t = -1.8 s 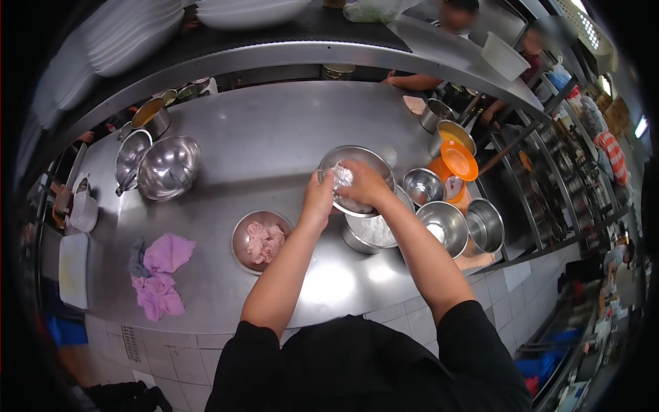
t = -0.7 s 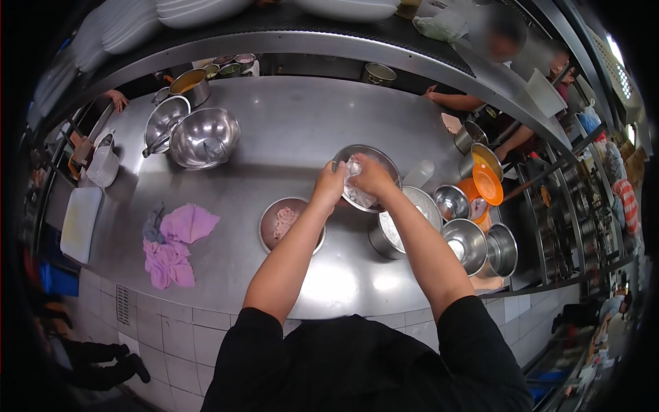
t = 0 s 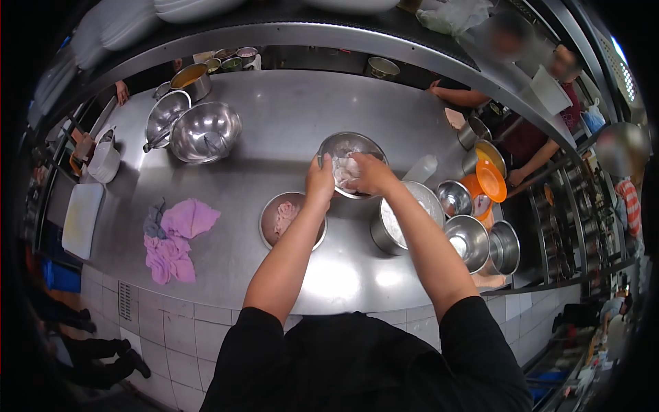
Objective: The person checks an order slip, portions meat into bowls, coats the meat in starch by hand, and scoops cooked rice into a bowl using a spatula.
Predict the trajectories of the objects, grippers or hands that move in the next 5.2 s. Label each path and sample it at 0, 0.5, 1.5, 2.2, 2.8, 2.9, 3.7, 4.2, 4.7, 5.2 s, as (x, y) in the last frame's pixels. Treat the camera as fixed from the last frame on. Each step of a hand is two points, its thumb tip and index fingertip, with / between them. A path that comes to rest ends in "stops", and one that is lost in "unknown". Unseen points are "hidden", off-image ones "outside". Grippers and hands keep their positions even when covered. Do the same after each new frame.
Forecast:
steel bowl of pale starch-coated meat: (351, 165) (357, 174) (331, 176) (338, 178) (335, 167) (340, 161) (362, 178) (353, 171) (359, 176) (360, 170)
left hand: (327, 155)/(330, 157) (331, 158)/(336, 162) (318, 155)/(320, 158) (320, 162)/(322, 165) (309, 155)/(312, 158) (316, 154)/(317, 154) (332, 159)/(334, 161) (324, 158)/(325, 159) (328, 158)/(332, 160) (330, 158)/(330, 157)
right hand: (350, 184)/(353, 156) (351, 185)/(353, 157) (326, 174)/(328, 153) (339, 180)/(348, 157) (338, 170)/(343, 158) (333, 177)/(345, 162) (339, 174)/(341, 157) (343, 167)/(354, 149) (338, 173)/(342, 160) (338, 173)/(356, 153)

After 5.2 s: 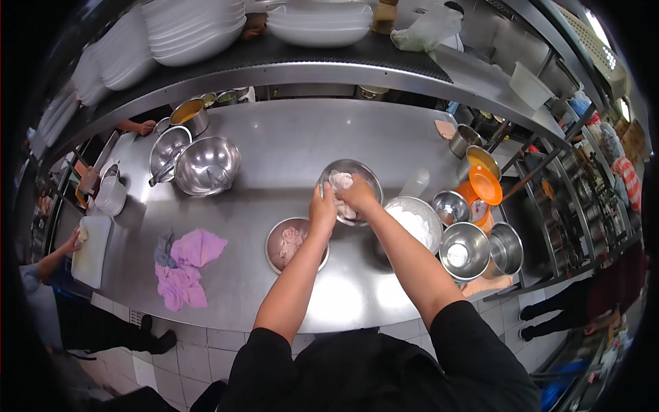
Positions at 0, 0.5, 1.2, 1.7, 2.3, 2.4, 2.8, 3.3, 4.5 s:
steel bowl of pale starch-coated meat: (349, 191) (351, 203) (346, 199) (340, 197) (377, 163) (389, 148) (420, 121) stops
large steel mixing bowl with tongs: (207, 166) (207, 166) (207, 166) (207, 166) (207, 166) (207, 166) (209, 165) (235, 162) (428, 154)
left hand: (326, 182)/(326, 181) (322, 186)/(330, 188) (314, 191)/(324, 194) (318, 186)/(317, 190) (363, 155)/(366, 163) (360, 152)/(357, 159) (220, 171)/(225, 184) (223, 188)/(224, 187) (300, 245)/(291, 236)
right hand: (335, 195)/(350, 175) (332, 211)/(325, 188) (334, 190)/(339, 179) (380, 174)/(375, 175) (498, 230)/(495, 233) (502, 233)/(500, 236) (480, 237)/(477, 239) (498, 244)/(495, 249) (490, 248)/(491, 247)

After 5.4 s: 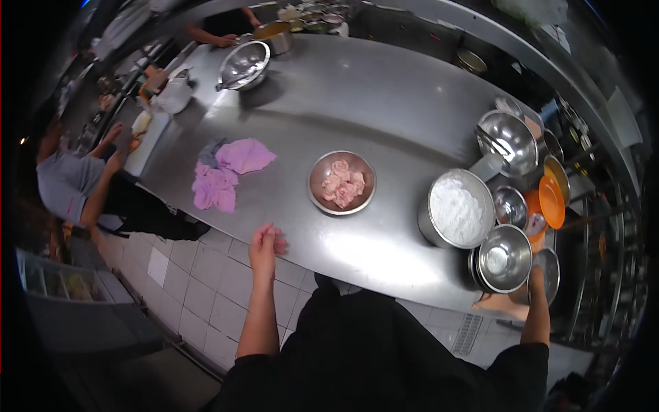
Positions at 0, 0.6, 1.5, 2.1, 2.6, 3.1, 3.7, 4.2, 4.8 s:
steel bowl of pink raw meat: (342, 183) (392, 161) (551, 201) (551, 193) (357, 174) (361, 187) stops
translucent squeeze bottle: (487, 167) (487, 167) (487, 167) (487, 167) (487, 167) (487, 167) (433, 124) (314, 154) (322, 156)
left hand: (271, 230)/(273, 225) (362, 156)/(363, 158) (548, 196)/(542, 194) (547, 190)/(545, 188) (331, 181)/(331, 183) (474, 170)/(469, 143) (447, 134)/(447, 104) (320, 173)/(337, 157) (317, 171)/(338, 153)
right hand: (532, 268)/(531, 269) (528, 274)/(525, 275) (532, 273)/(529, 274) (535, 275)/(533, 276) (528, 280)/(528, 278) (540, 272)/(536, 281) (545, 274)/(538, 279) (514, 249)/(511, 246) (365, 209)/(364, 204)

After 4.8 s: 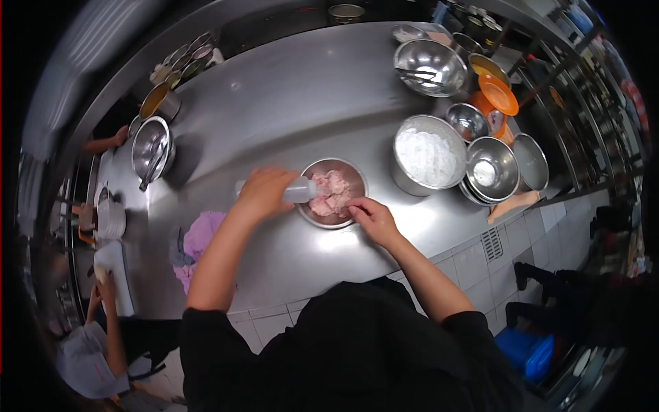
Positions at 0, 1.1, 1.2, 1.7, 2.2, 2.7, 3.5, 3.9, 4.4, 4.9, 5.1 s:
steel bowl of pink raw meat: (332, 193) (332, 193) (332, 193) (337, 184) (330, 183) (332, 180) (328, 181) (327, 181) (320, 179) (326, 147) (338, 117)
translucent squeeze bottle: (280, 190) (385, 124) stops
left hand: (287, 207)/(295, 178) (283, 180)/(276, 178) (292, 199)/(293, 205) (310, 188)/(313, 193) (305, 188)/(306, 194) (308, 189)/(310, 194) (302, 189)/(306, 192) (300, 189)/(304, 192) (296, 187)/(300, 193) (303, 159)/(307, 163) (319, 126)/(324, 130)
right hand: (352, 210)/(348, 206) (415, 166)/(410, 156) (415, 155)/(412, 146) (335, 188)/(326, 165) (331, 191)/(324, 167) (323, 188)/(319, 164) (320, 193)/(319, 162) (323, 191)/(316, 164) (324, 190)/(327, 162) (333, 171)/(323, 146) (357, 179)/(351, 152)

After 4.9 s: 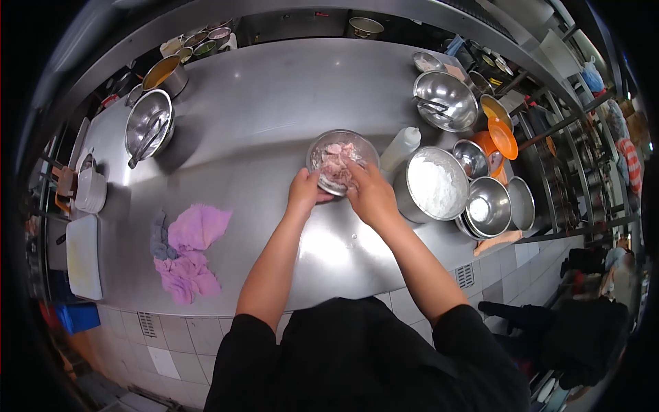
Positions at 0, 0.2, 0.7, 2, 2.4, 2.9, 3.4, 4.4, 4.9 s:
steel bowl of pink raw meat: (342, 162) (355, 132) (387, 84) (393, 84) stops
left hand: (317, 169)/(320, 174) (336, 138)/(338, 143) (169, 231)/(171, 229) (314, 338)/(315, 340) (319, 357)/(313, 355) (321, 354)/(312, 351) (303, 350)/(310, 355) outside outside
right hand: (353, 188)/(348, 162) (377, 201)/(377, 174) (422, 233)/(422, 220) (504, 197)/(502, 195) (500, 198)/(499, 196) (502, 196)/(502, 197) (514, 193)/(515, 192) (452, 309)/(453, 309) (443, 297)/(443, 295)

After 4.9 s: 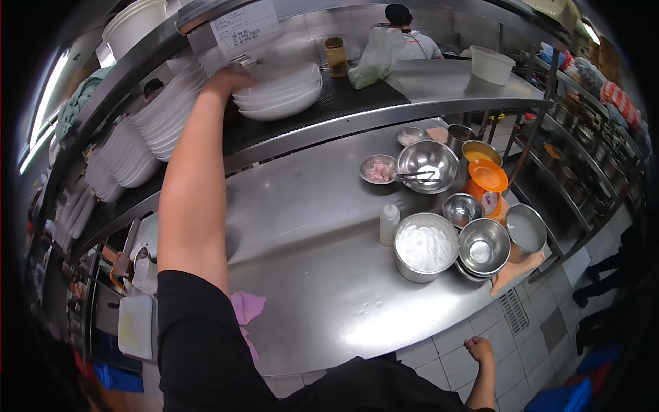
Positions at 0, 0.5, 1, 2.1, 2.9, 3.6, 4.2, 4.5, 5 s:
small stack of white dishes: (277, 89) (279, 86) (281, 67) (334, 246) (347, 233) (347, 233) (347, 233) (347, 233) hidden
brown seasoning jar: (336, 58) (336, 58) (336, 58) hidden hidden hidden (347, 227) (373, 240) hidden
left hand: (254, 83)/(245, 81) (246, 69)/(243, 70) (246, 62)/(245, 62) (308, 240)/(306, 237) (371, 44)/(344, 39) unknown
right hand: (468, 344)/(470, 342) (411, 297)/(414, 295) (380, 308)/(378, 304) (414, 310)/(414, 310) (462, 346)/(461, 348) unknown

